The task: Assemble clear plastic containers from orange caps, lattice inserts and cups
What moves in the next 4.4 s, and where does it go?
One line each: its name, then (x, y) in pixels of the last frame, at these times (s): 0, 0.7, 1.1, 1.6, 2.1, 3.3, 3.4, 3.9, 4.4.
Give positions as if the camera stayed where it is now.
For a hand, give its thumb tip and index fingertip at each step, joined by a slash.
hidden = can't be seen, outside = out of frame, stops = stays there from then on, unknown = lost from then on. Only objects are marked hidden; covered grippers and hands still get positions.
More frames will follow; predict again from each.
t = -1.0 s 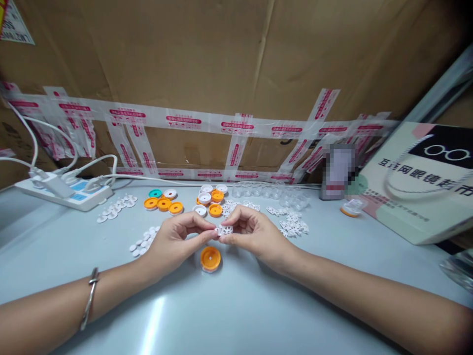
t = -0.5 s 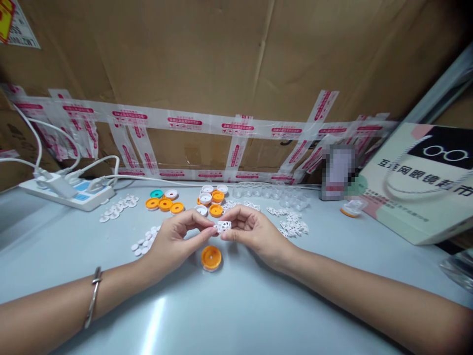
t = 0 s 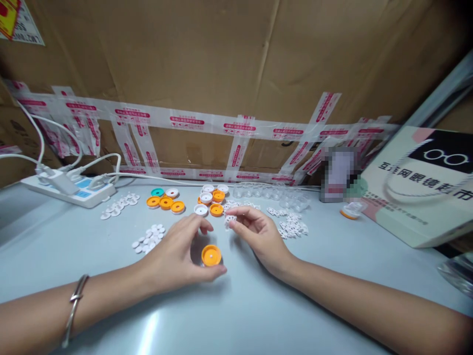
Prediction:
orange cap with white base: (211, 256) (213, 246) (213, 246) (213, 244) (207, 227) (213, 230) stops
white lattice insert: (230, 220) (216, 238) (214, 239) (215, 238) (203, 219) (214, 220) stops
clear plastic cup: hidden hidden hidden hidden hidden (239, 194) (224, 205) (214, 216) (215, 219)
left hand: (218, 262)/(210, 236) (217, 254)/(216, 240) (217, 252)/(218, 240) (216, 250)/(217, 241) (212, 233)/(211, 228) (220, 237)/(211, 223) (222, 240)/(213, 227) (221, 238)/(220, 226) (221, 237)/(222, 225)
right hand: (227, 223)/(228, 215) (216, 241)/(221, 240) (217, 243)/(218, 246) (218, 245)/(217, 241) (282, 175)/(284, 177) (249, 199)/(250, 187) (230, 209)/(232, 195) (219, 221)/(210, 211) (216, 224)/(208, 214)

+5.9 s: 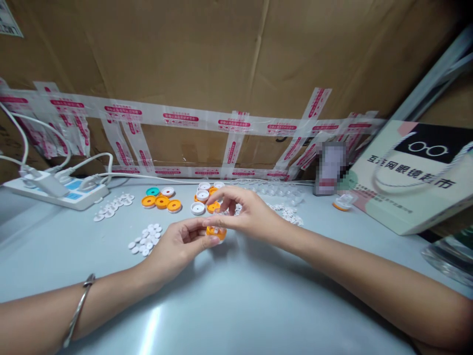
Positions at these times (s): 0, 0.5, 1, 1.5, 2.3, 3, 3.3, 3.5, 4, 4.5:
orange cap with white base: (217, 233) (215, 232) (211, 226) (210, 225) (210, 227) (213, 231) (216, 239) (218, 245) (215, 239) (215, 237)
white lattice insert: (217, 224) (215, 220) (210, 213) (210, 214) (210, 214) (214, 220) (216, 225) (219, 232) (219, 225) (219, 225)
clear plastic cup: (217, 221) (215, 218) (210, 211) (209, 212) (210, 213) (214, 218) (216, 224) (219, 230) (220, 224) (219, 223)
left hand: (221, 236)/(224, 226) (221, 236)/(223, 229) (215, 226)/(220, 227) (216, 226)/(217, 224) (216, 230)/(220, 223) (217, 233)/(223, 225) (220, 240)/(228, 234) (223, 246)/(231, 241) (221, 241)/(226, 234) (221, 241)/(226, 232)
right hand: (204, 222)/(206, 209) (214, 224)/(208, 216) (212, 194)/(205, 205) (205, 216)/(204, 207) (201, 220)/(203, 216) (205, 222)/(212, 217) (216, 224)/(205, 226) (226, 226)/(208, 235) (214, 236)/(212, 231) (222, 234)/(208, 226)

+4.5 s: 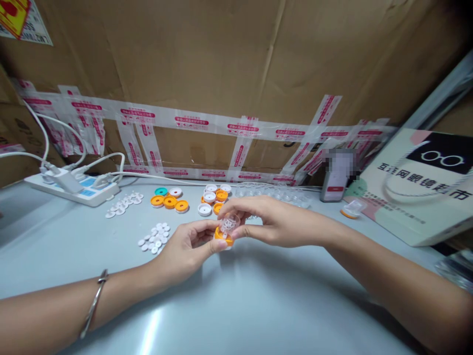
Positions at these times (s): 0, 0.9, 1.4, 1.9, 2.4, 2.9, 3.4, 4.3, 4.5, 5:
orange cap with white base: (224, 238) (224, 236) (223, 234) (222, 235) (224, 230) (378, 219) (378, 222) (374, 226) stops
white lattice insert: (228, 226) (226, 225) (226, 222) (231, 224) (237, 227) (383, 209) (385, 214) (378, 219) stops
clear plastic cup: (228, 224) (227, 223) (227, 220) (232, 223) (238, 225) (382, 208) (385, 213) (379, 218) stops
white gear with shaft: hidden hidden hidden hidden hidden hidden hidden (135, 197) (146, 204) (178, 224)
left hand: (231, 242)/(235, 233) (230, 241)/(231, 234) (228, 238)/(229, 232) (229, 244)/(225, 233) (230, 254)/(219, 225) (228, 243)/(229, 231) (229, 249)/(230, 235) (132, 200)/(134, 198) (132, 199)/(134, 202) (210, 246)/(213, 252)
right hand: (232, 235)/(218, 226) (226, 224)/(221, 218) (224, 213)/(225, 215) (218, 223)/(239, 222) (223, 236)/(221, 227) (368, 214)/(378, 218) (368, 214)/(377, 215) (266, 232)/(266, 235) (264, 235)/(263, 239) (257, 241)/(256, 246)

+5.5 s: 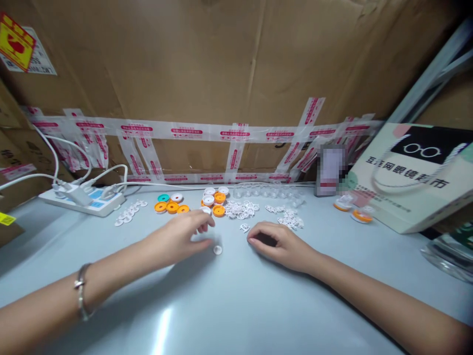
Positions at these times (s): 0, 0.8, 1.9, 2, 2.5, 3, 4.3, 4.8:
orange cap: (183, 209) (188, 205) (219, 249) (219, 249) (218, 247) (217, 246) (218, 240) (221, 240)
left hand: (209, 239)/(211, 231) (194, 212)/(192, 205) (154, 223)/(155, 221) (133, 220)/(132, 221) (133, 231)/(130, 237) (176, 232)/(177, 237) (214, 240)/(219, 242) (214, 243)/(221, 243)
right hand: (253, 241)/(250, 244) (251, 241)/(247, 244) (221, 259)/(217, 246) (221, 257)/(217, 247) (221, 255)/(215, 245) (219, 255)/(212, 242) (219, 248)/(218, 237) (222, 245)/(218, 238)

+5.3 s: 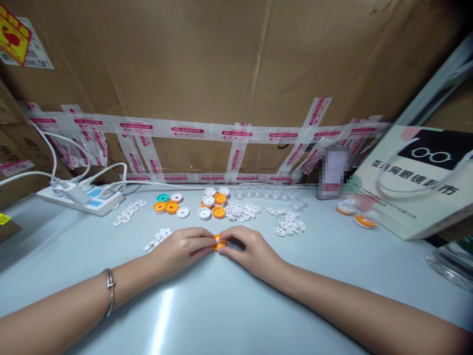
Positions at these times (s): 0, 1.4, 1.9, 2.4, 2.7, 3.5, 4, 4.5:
left hand: (212, 247)/(219, 247) (174, 221)/(177, 228) (166, 231)/(171, 235) (209, 242)/(213, 247) (209, 244)/(214, 248) (165, 238)/(171, 243) (171, 231)/(176, 238) (215, 242)/(217, 245)

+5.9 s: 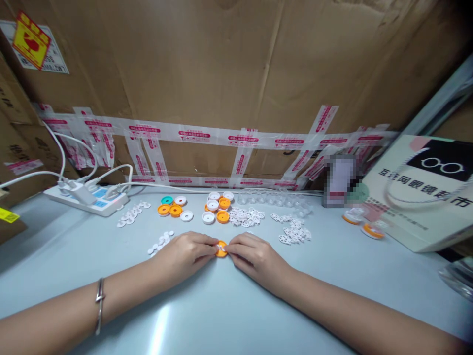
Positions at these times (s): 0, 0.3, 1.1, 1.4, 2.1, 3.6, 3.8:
white round cap: (208, 217) (208, 217) (208, 217) (208, 217) (208, 216) (219, 241) (220, 244)
left hand: (215, 254)/(222, 254) (214, 254)/(222, 255) (217, 250)/(219, 246) (217, 250)/(220, 244) (218, 205)/(215, 198) (217, 247)/(223, 237) (219, 250)/(226, 240)
right hand: (231, 253)/(222, 255) (231, 254)/(222, 256) (224, 254)/(231, 235) (224, 255)/(232, 235) (225, 256)/(232, 235) stops

